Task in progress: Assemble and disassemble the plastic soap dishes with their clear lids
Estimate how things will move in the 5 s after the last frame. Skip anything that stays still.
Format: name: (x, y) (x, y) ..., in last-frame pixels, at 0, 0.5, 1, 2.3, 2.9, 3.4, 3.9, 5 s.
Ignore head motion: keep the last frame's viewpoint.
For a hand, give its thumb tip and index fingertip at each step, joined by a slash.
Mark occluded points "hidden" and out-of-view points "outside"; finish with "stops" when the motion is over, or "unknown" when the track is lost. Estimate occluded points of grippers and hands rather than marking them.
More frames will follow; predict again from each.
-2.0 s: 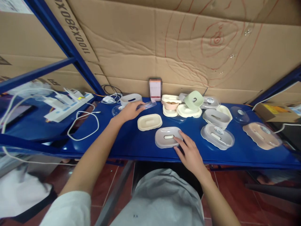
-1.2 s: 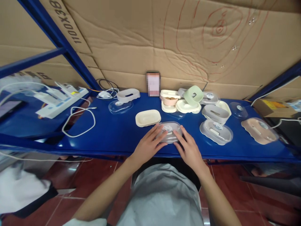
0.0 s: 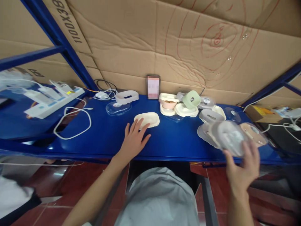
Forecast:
cream soap tray: (147, 120) (153, 129) (155, 133) (154, 131) (154, 131) (153, 141) hidden hidden
gray slotted soap dish: (211, 117) (211, 117) (207, 116) (193, 120) (190, 118) (153, 133) (153, 135) (148, 135)
cream soap tray: hidden hidden hidden hidden (184, 130) (188, 130) (183, 132) (176, 133)
left hand: (150, 135)/(151, 126) (149, 137)/(152, 135) (151, 140)/(152, 139) (177, 146)/(182, 135) (171, 140)/(174, 132) (147, 143)/(148, 133) (147, 145)/(149, 140) (144, 144)/(144, 142)
right hand: (221, 150)/(239, 141) (228, 143)/(240, 134) (206, 119)/(208, 117) (200, 126)/(196, 121) (192, 129)/(187, 122) (156, 142)/(150, 138) (181, 132)/(181, 126) (171, 141)/(169, 129)

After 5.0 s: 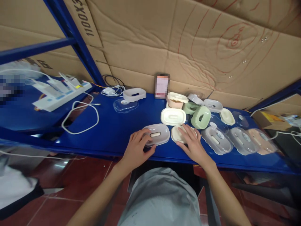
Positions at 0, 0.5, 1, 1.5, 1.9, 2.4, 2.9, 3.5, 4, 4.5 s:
gray slotted soap dish: (156, 134) (155, 135) (157, 137) (159, 138) (160, 140) (136, 122) (131, 122) stops
clear lid with sticker: (126, 105) (131, 108) (158, 135) (159, 137) (161, 138) (136, 120) (131, 120) stops
cream soap tray: (184, 134) (185, 135) (186, 134) (189, 135) (189, 135) (184, 136) (168, 137) (171, 142) (172, 149) hidden
green slotted soap dish: (201, 117) (201, 117) (201, 117) (201, 117) (201, 117) (201, 117) (201, 117) (187, 117) (172, 140) (158, 133)
left hand: (152, 143)/(152, 141) (131, 113)/(127, 106) (156, 145)/(156, 133) (156, 149)/(159, 137) (156, 150)/(162, 139) (135, 132)/(137, 120) (163, 145)/(163, 144) (163, 150)/(167, 139) (164, 150)/(167, 147) (157, 143)/(157, 143)
right hand: (178, 143)/(178, 129) (175, 146)/(173, 135) (174, 147)/(171, 134) (171, 149)/(168, 136) (169, 150)/(166, 137) (186, 146)/(183, 135) (218, 118)/(218, 119) (191, 133)/(188, 125) (181, 152)/(173, 145) (195, 124)/(192, 120)

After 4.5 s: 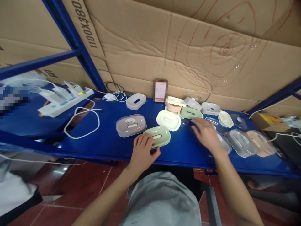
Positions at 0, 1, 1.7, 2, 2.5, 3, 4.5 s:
green slotted soap dish: (157, 136) (167, 145) (158, 144) (157, 143) (131, 129) (128, 130) (128, 130)
clear lid with sticker: (216, 125) (172, 139) (159, 140) (158, 141) (131, 128) (129, 127) (129, 127)
cream soap tray: (168, 121) (168, 121) (168, 121) (168, 121) (169, 132) (161, 144) hidden
green slotted soap dish: (191, 113) (191, 113) (191, 113) (191, 113) (191, 113) (188, 112) (158, 145)
clear lid with sticker: (185, 121) (185, 121) (185, 121) (185, 121) (185, 121) (185, 121) (160, 142)
left hand: (156, 146)/(156, 146) (164, 154)/(168, 142) (156, 155)/(156, 138) (154, 154)/(156, 139) (136, 143)/(140, 130) (156, 154)/(161, 144) (156, 154)/(155, 136)
right hand: (193, 127)/(191, 122) (187, 139)/(187, 134) (166, 152)/(159, 141) (164, 153)/(156, 144) (169, 145)/(164, 139) (190, 116)/(188, 114) (172, 155)/(162, 146)

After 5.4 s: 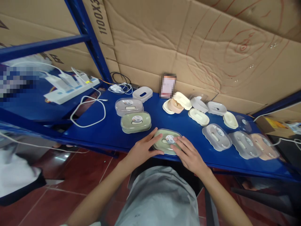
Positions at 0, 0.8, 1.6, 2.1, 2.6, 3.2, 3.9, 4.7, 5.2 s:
green slotted soap dish: (167, 143) (168, 143) (157, 115) stops
clear lid with sticker: (168, 140) (170, 141) (158, 112) stops
cream soap tray: (182, 100) (182, 100) (183, 100) (170, 139) (167, 137) (166, 147) hidden hidden hidden
pink slotted soap dish: (175, 106) (175, 106) (175, 106) (175, 106) (183, 113) (166, 137) (167, 140) (167, 140) (167, 143)
clear lid with sticker: hidden hidden hidden hidden (180, 102) (180, 102) (180, 102) (190, 135) (170, 141)
left hand: (162, 152)/(162, 135) (163, 152)/(163, 136) (158, 143)/(162, 135) (163, 151)/(168, 145) (158, 145)/(160, 143) (160, 148)/(160, 142) (160, 149)/(159, 143) (160, 151)/(163, 140) (162, 153)/(160, 130)
right hand: (180, 152)/(170, 146) (174, 156)/(169, 145) (186, 109)/(184, 104) (182, 137)/(176, 131) (189, 126)/(185, 118) (172, 150)/(165, 142) (189, 115)/(185, 109) (194, 136)/(196, 126) (182, 152)/(175, 142)

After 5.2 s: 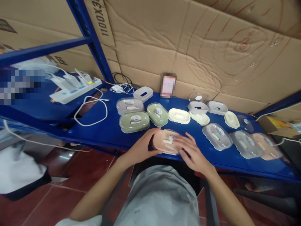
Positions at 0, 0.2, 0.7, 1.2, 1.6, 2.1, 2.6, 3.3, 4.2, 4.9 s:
pink slotted soap dish: (166, 142) (165, 141) (164, 141) (148, 137) (145, 134) (142, 129) (150, 118) stops
clear lid with sticker: (169, 140) (166, 139) (165, 139) (147, 134) (145, 132) (142, 127) (150, 115) stops
cream soap tray: (179, 116) (179, 116) (179, 116) (179, 116) (179, 116) (179, 116) (179, 116) (181, 140) (172, 142) hidden
gray slotted soap dish: (143, 94) (143, 94) (143, 94) (143, 94) (140, 91) (185, 133) (175, 131) (178, 131) (172, 133) (172, 133)
left hand: (162, 152)/(160, 129) (161, 151)/(160, 128) (162, 151)/(164, 132) (143, 146)/(141, 129) (140, 143)/(136, 128) (155, 140)/(164, 130) (170, 135)/(175, 129) (176, 140)/(178, 139) (167, 143)/(171, 138) (166, 143)/(171, 138)
right hand: (181, 151)/(174, 141) (172, 153)/(164, 145) (169, 153)/(160, 145) (161, 104)/(156, 103) (140, 97)/(140, 91) (185, 145)/(183, 133) (189, 137)/(182, 128) (186, 146)/(185, 133) (181, 146)/(174, 139) (198, 92)/(196, 95)

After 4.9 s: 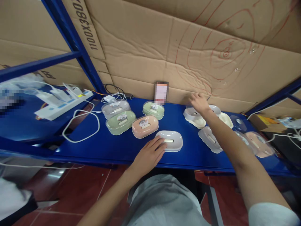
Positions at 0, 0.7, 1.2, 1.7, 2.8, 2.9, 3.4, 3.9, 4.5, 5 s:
gray slotted soap dish: (169, 141) (169, 143) (167, 141) (171, 141) (172, 116) stops
clear lid with sticker: (194, 102) (174, 144) (168, 139) (172, 138) (173, 114) stops
cream soap tray: (199, 122) (199, 122) (199, 122) (199, 122) (189, 125) (184, 134) (176, 137) (167, 151) hidden hidden
gray slotted soap dish: (191, 114) (191, 114) (191, 114) (191, 114) (191, 114) (191, 114) (190, 116) (173, 141) (191, 135) (191, 112)
left hand: (163, 151)/(168, 146) (162, 152)/(167, 140) (161, 150)/(161, 136) (162, 151)/(162, 136) (163, 153)/(166, 143) (165, 157)/(169, 144) (170, 163)/(172, 149) (164, 153)/(167, 140) (164, 153)/(166, 142) (164, 153)/(165, 146)
right hand: (190, 97)/(188, 100) (182, 156)/(177, 136) (177, 151)/(170, 140) (177, 149)/(173, 138) (186, 132)/(184, 124) (185, 133)/(179, 124) (190, 121)/(189, 116) (172, 156)/(166, 145) (185, 140)/(187, 130) (214, 118)/(217, 115)

